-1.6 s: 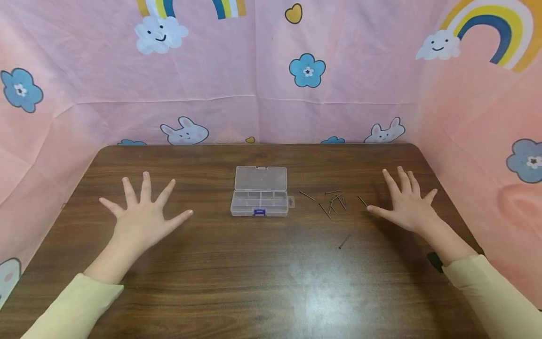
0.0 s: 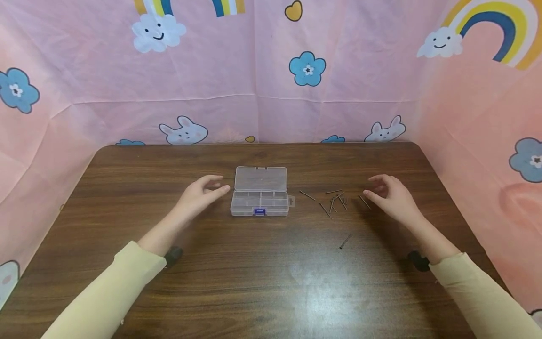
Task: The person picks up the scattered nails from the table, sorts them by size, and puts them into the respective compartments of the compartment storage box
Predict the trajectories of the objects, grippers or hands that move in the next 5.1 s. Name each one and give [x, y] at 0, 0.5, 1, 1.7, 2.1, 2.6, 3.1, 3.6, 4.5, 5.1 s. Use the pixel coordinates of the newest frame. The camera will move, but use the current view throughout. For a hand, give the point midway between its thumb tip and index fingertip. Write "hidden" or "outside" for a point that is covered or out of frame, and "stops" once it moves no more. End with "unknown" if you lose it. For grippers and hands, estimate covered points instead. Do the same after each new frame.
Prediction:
dark metal nail: [365, 202] [365, 202] [364, 200] [364, 198] [362, 197] [348, 190] [323, 186] [294, 186] [270, 197] [271, 200]
left hand: [217, 182] [223, 189] [225, 197] [226, 199] stops
right hand: [358, 186] [354, 193] [355, 199] [356, 201] [355, 198] [342, 192] [316, 187] [287, 186] [264, 196] [263, 198]

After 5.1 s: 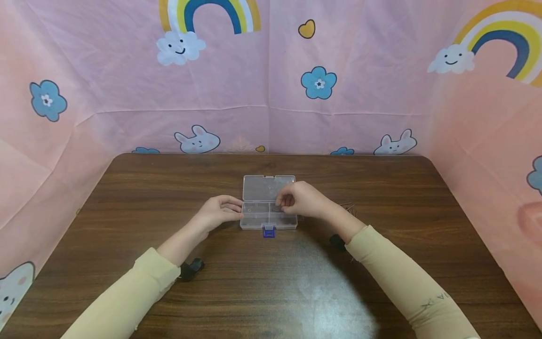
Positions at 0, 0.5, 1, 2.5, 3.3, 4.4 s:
dark metal nail: [316, 205] [316, 205] [316, 205] [318, 204] [294, 194] [280, 204]
right hand: [272, 207] [288, 196] [306, 201] [311, 205] [289, 195] [273, 204]

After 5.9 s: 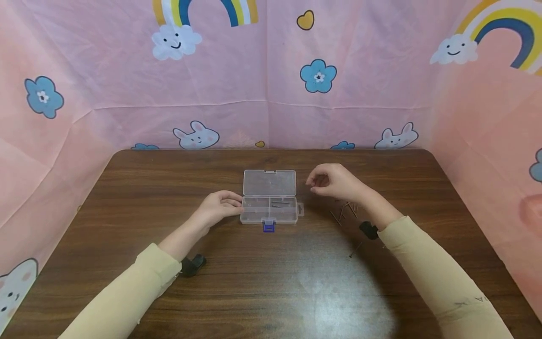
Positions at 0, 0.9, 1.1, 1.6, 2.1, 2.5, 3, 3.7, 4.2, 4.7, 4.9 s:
dark metal nail: hidden [343, 199] [344, 198] [343, 198] [340, 196] [336, 192] [320, 186] [295, 189] [283, 196] [281, 200] [281, 200]
right hand: [301, 188] [332, 195] [334, 197] [334, 198] [332, 197] [328, 192] [311, 187] [287, 190] [277, 195] [274, 200] [274, 199]

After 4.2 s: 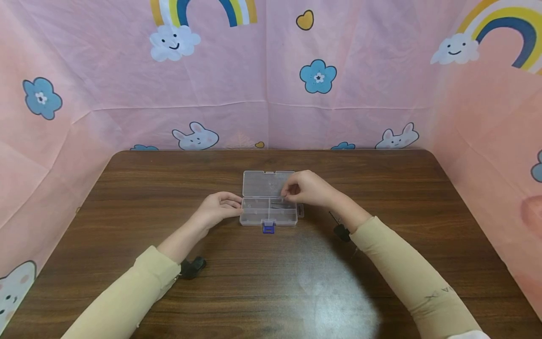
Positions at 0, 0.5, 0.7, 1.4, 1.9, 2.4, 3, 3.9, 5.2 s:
dark metal nail: [335, 219] [335, 219] [335, 219] [335, 219] [335, 219] [335, 219] [335, 218] [331, 215] [303, 198]
right hand: [276, 197] [274, 201] [274, 201] [294, 198] [312, 203] [322, 210] [322, 212] [322, 214] [296, 196]

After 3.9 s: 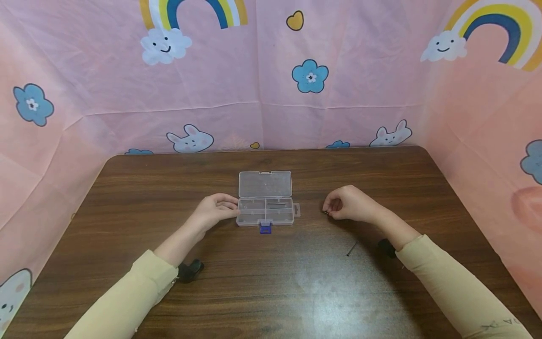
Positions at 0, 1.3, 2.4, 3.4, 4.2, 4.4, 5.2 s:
dark metal nail: [327, 214] [298, 197] [274, 203] [278, 205] [278, 205] hidden hidden
right hand: [318, 213] [292, 196] [266, 202] [285, 195] [319, 193] [325, 196] [334, 204]

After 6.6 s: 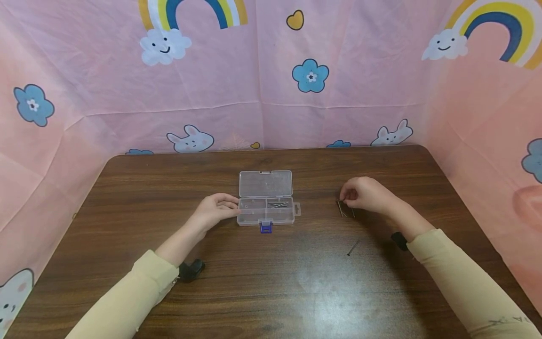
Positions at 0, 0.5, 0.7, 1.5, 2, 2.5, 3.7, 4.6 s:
dark metal nail: [340, 208] [340, 203] [340, 200] [325, 193] [302, 189] [284, 193] [280, 202] hidden
right hand: [336, 200] [333, 200] [332, 199] [318, 193] [295, 189] [276, 193] [273, 197] [309, 194]

